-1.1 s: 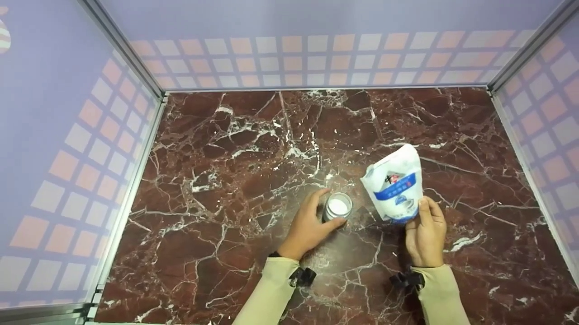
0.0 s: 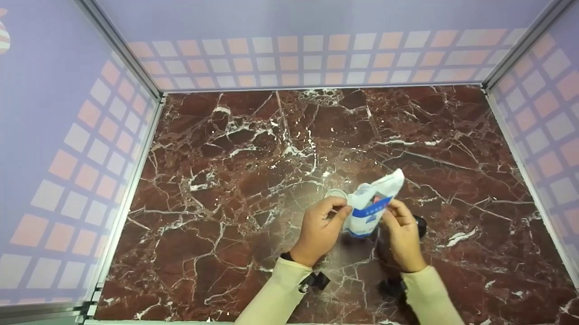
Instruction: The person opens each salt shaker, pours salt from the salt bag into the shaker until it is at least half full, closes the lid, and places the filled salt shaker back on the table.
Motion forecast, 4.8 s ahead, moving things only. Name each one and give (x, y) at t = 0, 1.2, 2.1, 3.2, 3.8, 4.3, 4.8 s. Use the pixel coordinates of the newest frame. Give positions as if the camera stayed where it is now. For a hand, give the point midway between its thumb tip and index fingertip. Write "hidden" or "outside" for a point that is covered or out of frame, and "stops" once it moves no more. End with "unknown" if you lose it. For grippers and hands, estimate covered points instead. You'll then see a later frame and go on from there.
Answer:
white and blue salt bag: (371, 206) (419, 159) (420, 171) stops
black shaker lid: (419, 227) (419, 227) (419, 227) (413, 227) (411, 225) (380, 202) (336, 202)
left hand: (347, 205) (313, 206) (317, 204) (334, 200) stops
right hand: (379, 202) (436, 154) (434, 170) (410, 221) (407, 221) (375, 200) (331, 199)

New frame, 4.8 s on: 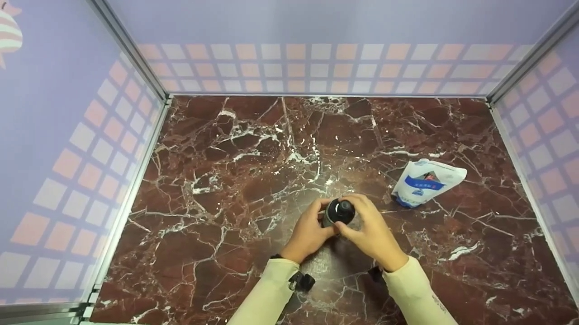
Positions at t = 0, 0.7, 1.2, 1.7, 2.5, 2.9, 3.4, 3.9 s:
right hand: (334, 208) (333, 205) (346, 210) (334, 203) stops

